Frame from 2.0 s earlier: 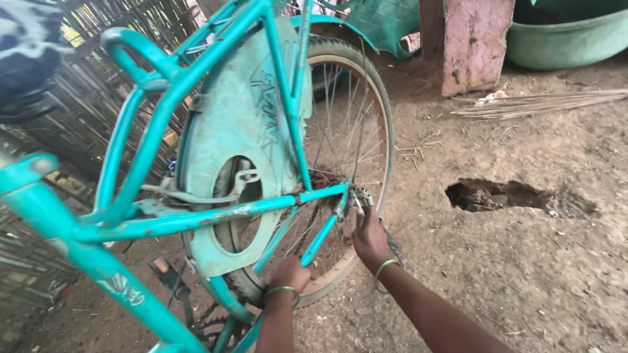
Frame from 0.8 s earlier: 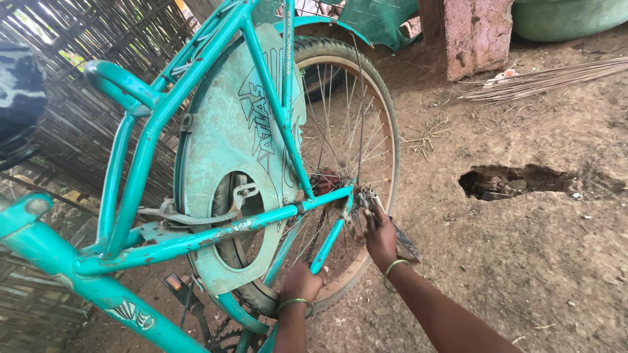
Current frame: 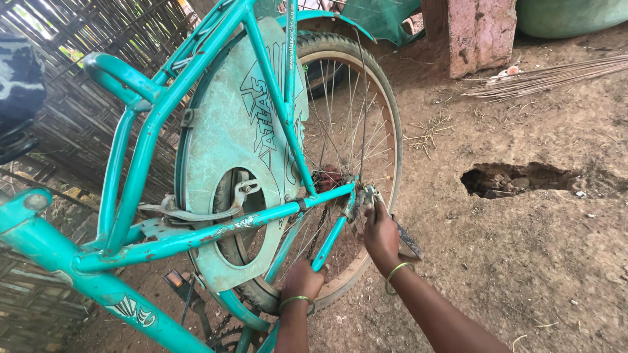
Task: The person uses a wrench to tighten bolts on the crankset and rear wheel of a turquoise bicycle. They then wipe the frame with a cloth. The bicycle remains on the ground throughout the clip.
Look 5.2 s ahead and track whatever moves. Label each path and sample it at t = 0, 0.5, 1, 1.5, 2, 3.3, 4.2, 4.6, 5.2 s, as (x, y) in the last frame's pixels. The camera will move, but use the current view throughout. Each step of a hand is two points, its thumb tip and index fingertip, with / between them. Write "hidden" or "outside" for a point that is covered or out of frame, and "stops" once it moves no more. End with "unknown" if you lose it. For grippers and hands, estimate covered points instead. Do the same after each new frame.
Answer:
right hand: (370, 209)/(371, 206) (377, 213)/(369, 216) (376, 212)/(374, 216) (365, 209)/(366, 209) (365, 207)/(362, 213) (359, 223)/(371, 196) (357, 209)/(359, 200) (359, 208)/(354, 203) (368, 211)/(369, 210)

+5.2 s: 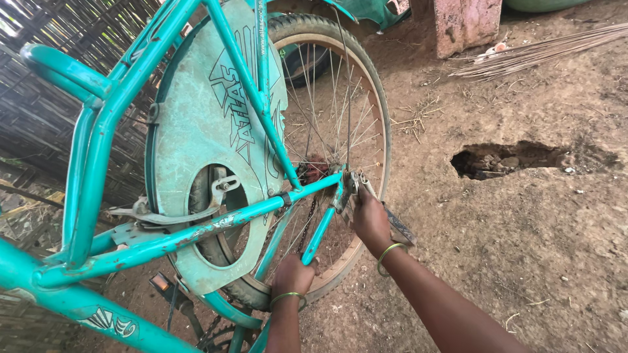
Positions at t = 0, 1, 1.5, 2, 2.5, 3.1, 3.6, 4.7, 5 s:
small steel wrench: (355, 192) (351, 195) (347, 192) (351, 188) (352, 194) (379, 261) (382, 226) (346, 224) (347, 223)
right hand: (358, 200)/(359, 198) (358, 198)/(362, 197) (347, 203)/(360, 195) (352, 199)/(360, 194) (359, 195)/(363, 191) (375, 267)/(380, 271) (383, 232)/(383, 232) (345, 234)/(346, 227) (349, 232)/(345, 227)

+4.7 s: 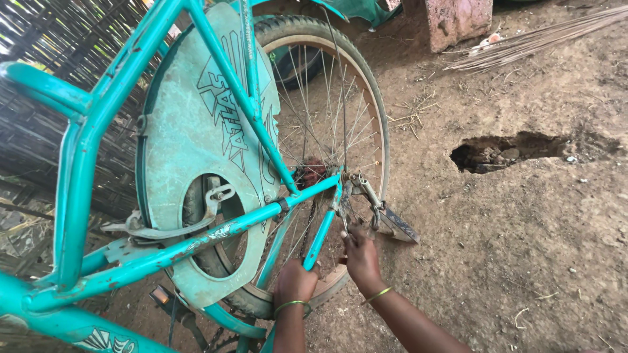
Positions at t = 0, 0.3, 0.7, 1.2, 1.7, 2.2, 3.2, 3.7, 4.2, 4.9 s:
small steel wrench: (344, 226) (345, 224) (338, 221) (350, 212) (354, 221) (342, 227) (357, 220) (350, 218) stops
right hand: (343, 235)/(344, 228) (347, 233)/(343, 229) (338, 220)/(334, 229) (361, 219)/(359, 216) (356, 226)/(357, 216) (346, 234)/(346, 226) (357, 223)/(359, 219) (350, 223)/(349, 217) (347, 221)/(340, 234) (347, 221)/(353, 221)

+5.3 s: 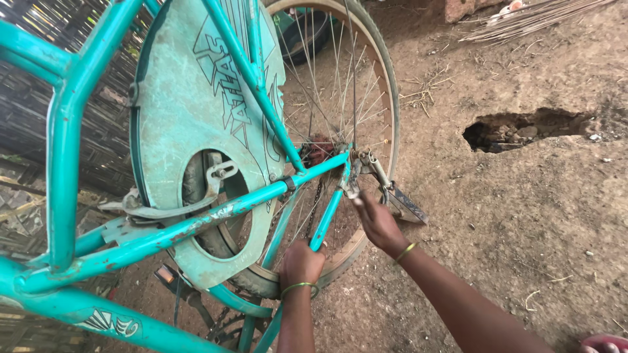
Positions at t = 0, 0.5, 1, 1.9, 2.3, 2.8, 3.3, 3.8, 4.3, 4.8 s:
small steel wrench: (357, 200) (371, 196) (371, 196) (358, 202) (366, 195) (375, 240) (361, 255) (326, 317) (347, 327) (339, 346)
left hand: (324, 247)/(313, 252) (325, 245)/(313, 250) (323, 244)/(313, 250) (324, 247)/(316, 252) (324, 244)/(314, 250) (328, 249)/(311, 228) (322, 316)/(321, 271) outside outside outside
right hand: (359, 199)/(359, 203) (372, 193)/(373, 197) (367, 201)/(368, 203) (358, 204)/(362, 205) (363, 202)/(361, 198) (373, 247)/(375, 244) (356, 262)/(359, 267) (317, 330)/(323, 329) (346, 343)/(355, 332) outside

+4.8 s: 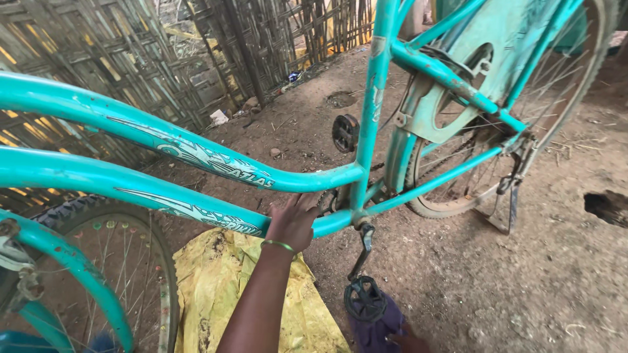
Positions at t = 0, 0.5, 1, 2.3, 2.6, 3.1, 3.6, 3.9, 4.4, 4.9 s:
small steel wrench: (424, 241) (413, 247) (458, 225) (364, 161) (358, 135) (336, 138) (328, 156) (332, 154) (343, 152) (345, 162)
dark purple cloth: (378, 326) (400, 274) (364, 243) (139, 208) (27, 124) (209, 139) (141, 111) (229, 136) (177, 102) (289, 178)
left hand: (307, 229)/(318, 214) (368, 258)/(368, 209) (372, 232)/(361, 213) (144, 198)/(91, 176) (55, 144)/outside (238, 119)/(234, 127) (154, 144)/(140, 110) (224, 176)/(231, 135) (185, 151)/(175, 106) (279, 206)/(290, 186)
right hand: (396, 329)/(389, 326) (409, 260)/(397, 256) (442, 233)/(423, 222) (376, 173)/(363, 162) (372, 144)/(351, 128) (350, 150)/(338, 133) (352, 170)/(334, 153) (356, 165)/(339, 150) (365, 160)/(344, 150) (372, 171)/(346, 155)

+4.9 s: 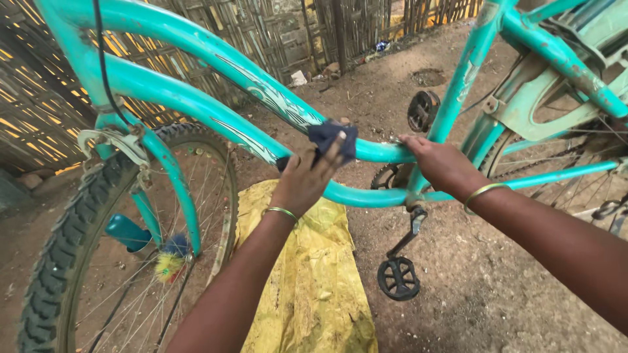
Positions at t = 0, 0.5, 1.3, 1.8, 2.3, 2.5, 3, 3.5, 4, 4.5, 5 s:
small steel wrench: (399, 142) (397, 139) (399, 141) (397, 141) (388, 144) (384, 146) (378, 146) (390, 143) (388, 145) hidden hidden
dark purple cloth: (332, 142) (243, 113) (255, 126) (303, 165) (344, 198) (289, 161) (371, 197) (366, 206) (368, 245) (432, 251) (389, 195)
left hand: (319, 169)/(334, 152) (246, 151)/(236, 132) (241, 164)/(245, 143) (290, 188)/(299, 173) (333, 211)/(341, 193) (279, 188)/(283, 157) (373, 219)/(371, 189) (353, 232)/(362, 211) (373, 257)/(370, 238) (413, 249)/(417, 245) (394, 214)/(387, 202)
right hand: (426, 160)/(403, 135) (425, 157)/(402, 132) (428, 171)/(399, 134) (421, 160)/(403, 136) (415, 159)/(395, 138) (406, 161)/(392, 139) (396, 162)/(389, 142) (405, 156)/(398, 140) (407, 158)/(394, 143) (426, 176)/(411, 166) (476, 189)/(475, 188)

